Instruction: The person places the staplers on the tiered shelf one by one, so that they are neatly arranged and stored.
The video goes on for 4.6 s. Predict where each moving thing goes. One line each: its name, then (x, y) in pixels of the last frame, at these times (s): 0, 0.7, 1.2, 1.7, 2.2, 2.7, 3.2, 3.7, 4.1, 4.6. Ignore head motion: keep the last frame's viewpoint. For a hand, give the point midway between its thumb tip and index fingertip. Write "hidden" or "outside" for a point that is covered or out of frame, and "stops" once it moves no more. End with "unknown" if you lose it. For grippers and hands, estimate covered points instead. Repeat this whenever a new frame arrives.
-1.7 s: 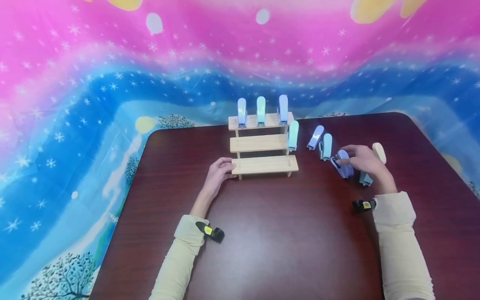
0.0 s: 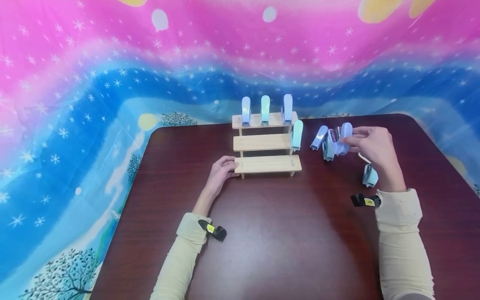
lavender mini stapler: (343, 139) (301, 136) (277, 139) (270, 140) stops
right hand: (348, 135) (307, 130) (281, 135) (272, 136) (273, 133) (306, 118) (334, 118) (340, 125) (342, 127) (338, 132)

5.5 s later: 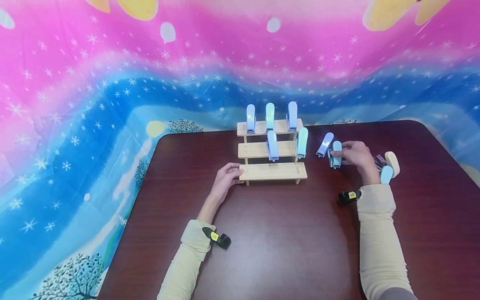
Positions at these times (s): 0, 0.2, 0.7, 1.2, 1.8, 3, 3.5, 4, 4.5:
light teal mini stapler: (336, 154) (337, 154) (344, 144) (349, 135) (344, 128) (286, 128) (262, 138) (254, 146) (255, 148)
right hand: (340, 149) (341, 150) (349, 138) (356, 127) (352, 120) (291, 119) (266, 130) (256, 139) (256, 142)

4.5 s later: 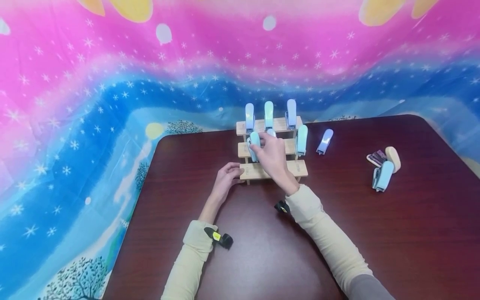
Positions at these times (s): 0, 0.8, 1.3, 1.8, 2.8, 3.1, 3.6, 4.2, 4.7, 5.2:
right hand: (255, 141) (255, 141) (254, 142) (253, 143) (345, 116) (382, 119) (397, 136) (390, 151) (390, 150) (385, 150)

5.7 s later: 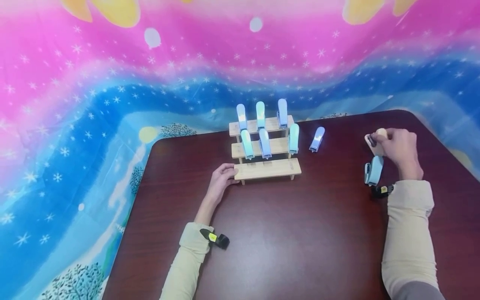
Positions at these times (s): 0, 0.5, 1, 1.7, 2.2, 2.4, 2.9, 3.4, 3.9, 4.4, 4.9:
cream mini stapler: (377, 142) (350, 137) (309, 159) (299, 164) (296, 163) stops
light teal mini stapler: (373, 171) (373, 171) (373, 171) (373, 171) (373, 171) (373, 171) (373, 171) (373, 171) (373, 171) (371, 172) (366, 161)
right hand: (381, 134) (353, 128) (311, 154) (301, 158) (300, 155) (300, 154) (335, 137) (387, 147) (385, 161) (376, 168) (375, 155)

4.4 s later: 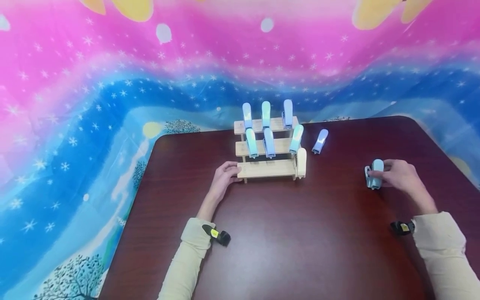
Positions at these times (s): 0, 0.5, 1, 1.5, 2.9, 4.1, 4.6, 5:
light teal mini stapler: (375, 174) (372, 162) (359, 148) (337, 145) (277, 168) (281, 164) stops
right hand: (378, 172) (379, 158) (365, 142) (342, 137) (277, 166) (285, 152) (330, 126) (336, 128)

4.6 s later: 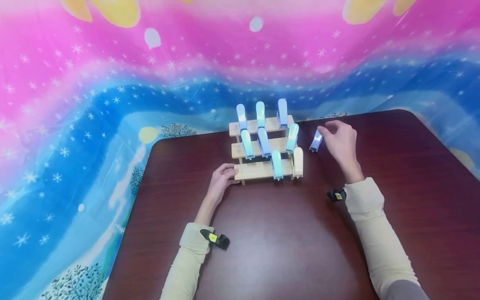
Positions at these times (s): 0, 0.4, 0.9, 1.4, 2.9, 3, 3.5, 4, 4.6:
lavender mini stapler: (317, 139) (317, 139) (318, 139) (312, 141) (319, 127) (318, 126) (310, 126) (281, 147) (260, 169)
right hand: (326, 124) (332, 125) (326, 132) (317, 138) (325, 122) (325, 121) (317, 121) (286, 144) (262, 167)

